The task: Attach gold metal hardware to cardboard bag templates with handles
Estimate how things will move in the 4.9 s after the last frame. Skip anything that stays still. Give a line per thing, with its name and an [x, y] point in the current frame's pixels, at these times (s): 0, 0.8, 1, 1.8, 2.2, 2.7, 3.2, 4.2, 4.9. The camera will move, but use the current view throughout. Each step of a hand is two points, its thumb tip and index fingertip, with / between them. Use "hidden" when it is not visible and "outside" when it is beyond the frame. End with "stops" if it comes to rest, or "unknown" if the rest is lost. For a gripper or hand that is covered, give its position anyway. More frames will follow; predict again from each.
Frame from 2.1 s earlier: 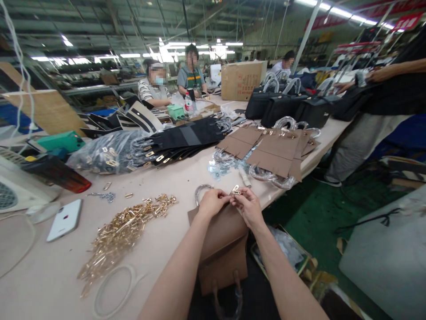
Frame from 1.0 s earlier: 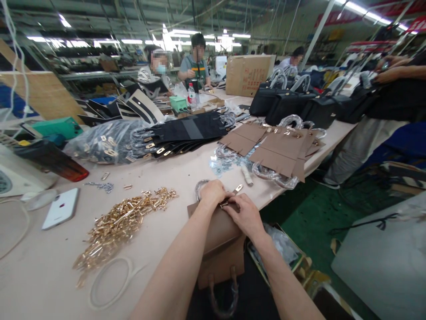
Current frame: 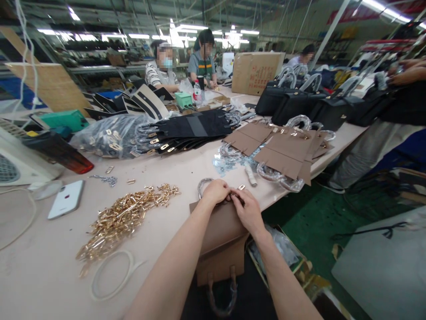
brown bag template with handles: [220, 236] [220, 237] [220, 236] [219, 237] [218, 236] [218, 239] [218, 221] [220, 234] [208, 236]
small gold metal fitting: [230, 196] [233, 197] [232, 198] [231, 198] [231, 199] [227, 198] [230, 195] [236, 188] [214, 198]
left hand: [230, 191]/[230, 197] [232, 211]/[219, 193] [233, 210]/[219, 194] [231, 211]/[219, 196] [232, 210]/[219, 196] [231, 208]/[219, 197] [226, 208]/[218, 199] [211, 193]/[207, 197] [183, 207]/[188, 206]
right hand: [235, 197]/[230, 190] [234, 200]/[232, 196] [234, 199]/[232, 196] [232, 198]/[233, 196] [231, 201]/[230, 197] [229, 201]/[226, 197] [227, 202]/[237, 184] [238, 188]/[244, 171] [220, 194]/[226, 177]

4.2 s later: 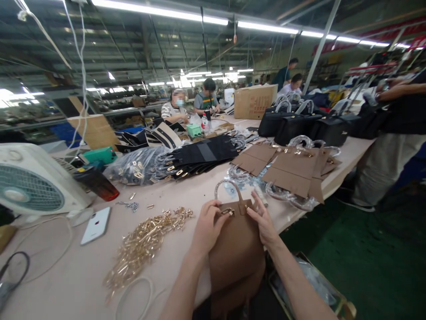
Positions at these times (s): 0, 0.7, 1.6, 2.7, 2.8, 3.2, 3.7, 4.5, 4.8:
brown bag template with handles: [236, 256] [224, 260] [217, 260] [218, 267] [218, 266] [218, 265] [220, 266] [221, 261] [220, 260]
small gold metal fitting: [247, 209] [227, 220] hidden [223, 228] [223, 228] [223, 228] hidden hidden hidden
left hand: [224, 214]/[221, 219] [199, 230]/[203, 228] [195, 228]/[198, 228] [193, 231]/[198, 226] [193, 232]/[198, 226] [193, 231]/[196, 223] [198, 235]/[196, 226] [196, 231]/[197, 228] [191, 226]/[199, 220]
right hand: [249, 208]/[252, 192] [232, 215]/[237, 198] [190, 213]/[185, 216] [180, 217]/[173, 221] [181, 218]/[173, 222] [168, 236]/[160, 218] [171, 248]/[164, 248] [179, 225]/[170, 224] [208, 207]/[203, 205]

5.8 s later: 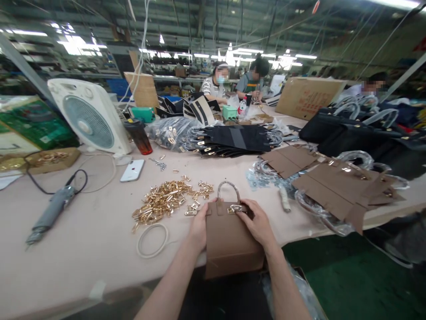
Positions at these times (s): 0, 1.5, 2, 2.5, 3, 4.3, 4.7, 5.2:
brown bag template with handles: [232, 240] [234, 253] [231, 255] [230, 256] [233, 234] [240, 237] stops
small gold metal fitting: hidden hidden hidden [181, 203] [237, 196] [227, 204] stops
left hand: [210, 201]/[218, 198] [215, 218]/[216, 213] [214, 221]/[214, 217] [214, 219]/[216, 220] [217, 197]/[215, 196] [214, 199]/[218, 196] [215, 200]/[218, 196] [217, 201]/[220, 198]
right hand: [239, 212]/[240, 201] [215, 199]/[211, 197] [192, 209]/[184, 206] [183, 207]/[178, 203] [240, 195]/[235, 189] [228, 209]/[227, 203] stops

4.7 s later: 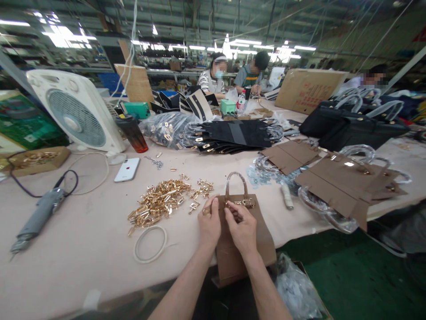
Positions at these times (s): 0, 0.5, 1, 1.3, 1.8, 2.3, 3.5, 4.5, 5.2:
small gold metal fitting: hidden hidden hidden hidden hidden hidden hidden [241, 210] [263, 212]
small gold metal fitting: [227, 204] [226, 206] [227, 203] [226, 203] [226, 203] [226, 203] [223, 202] [225, 208] [242, 214]
left hand: [215, 200]/[218, 196] [217, 201]/[220, 198] [220, 202]/[223, 198] [220, 202]/[223, 198] [219, 202]/[222, 198] [218, 201]/[221, 198] [219, 202]/[222, 198] [216, 201]/[219, 199] [232, 207]/[236, 203]
right hand: [228, 210]/[226, 203] [227, 210]/[225, 204] [229, 207]/[226, 201] [229, 207]/[226, 200] [228, 206]/[225, 200] [229, 207]/[226, 200] [226, 207]/[222, 202] [247, 223]/[249, 205] [235, 252]/[255, 213]

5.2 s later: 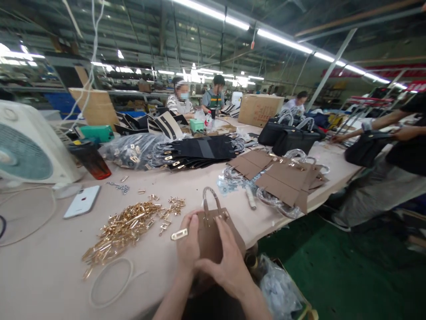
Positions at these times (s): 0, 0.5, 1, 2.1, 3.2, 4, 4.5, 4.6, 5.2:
brown bag template with handles: [213, 244] [245, 251] [243, 268] [237, 267] [231, 259] [227, 257] [228, 259] [229, 258] [222, 218]
left hand: [195, 217]/[201, 213] [228, 224]/[222, 207] unknown
right hand: [202, 261]/[219, 219] [241, 267]/[242, 227] [245, 290]/[239, 246] [243, 226]/[238, 209] [215, 237]/[210, 223] [202, 232]/[198, 225] [209, 226]/[206, 214] [222, 215]/[219, 204] [222, 217]/[218, 207]

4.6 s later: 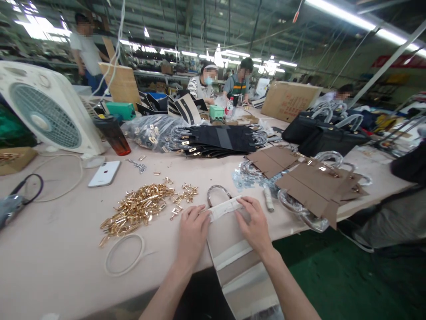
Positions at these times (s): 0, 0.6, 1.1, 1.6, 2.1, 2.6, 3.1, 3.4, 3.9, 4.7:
brown bag template with handles: [241, 260] [235, 213] [242, 235] [247, 255] [241, 258] [240, 257] [242, 248] [243, 249] [244, 257] [244, 262]
small silver backing plate: hidden hidden hidden hidden hidden hidden hidden hidden [252, 186] [239, 205]
right hand: [237, 212]/[235, 200] [236, 213]/[232, 202] [248, 206]/[246, 200] [244, 204]/[237, 202] [245, 210]/[238, 202] [244, 210]/[242, 207] [251, 201]/[247, 197] [255, 189]/[251, 184] [253, 188]/[253, 188] [241, 206]/[241, 205]

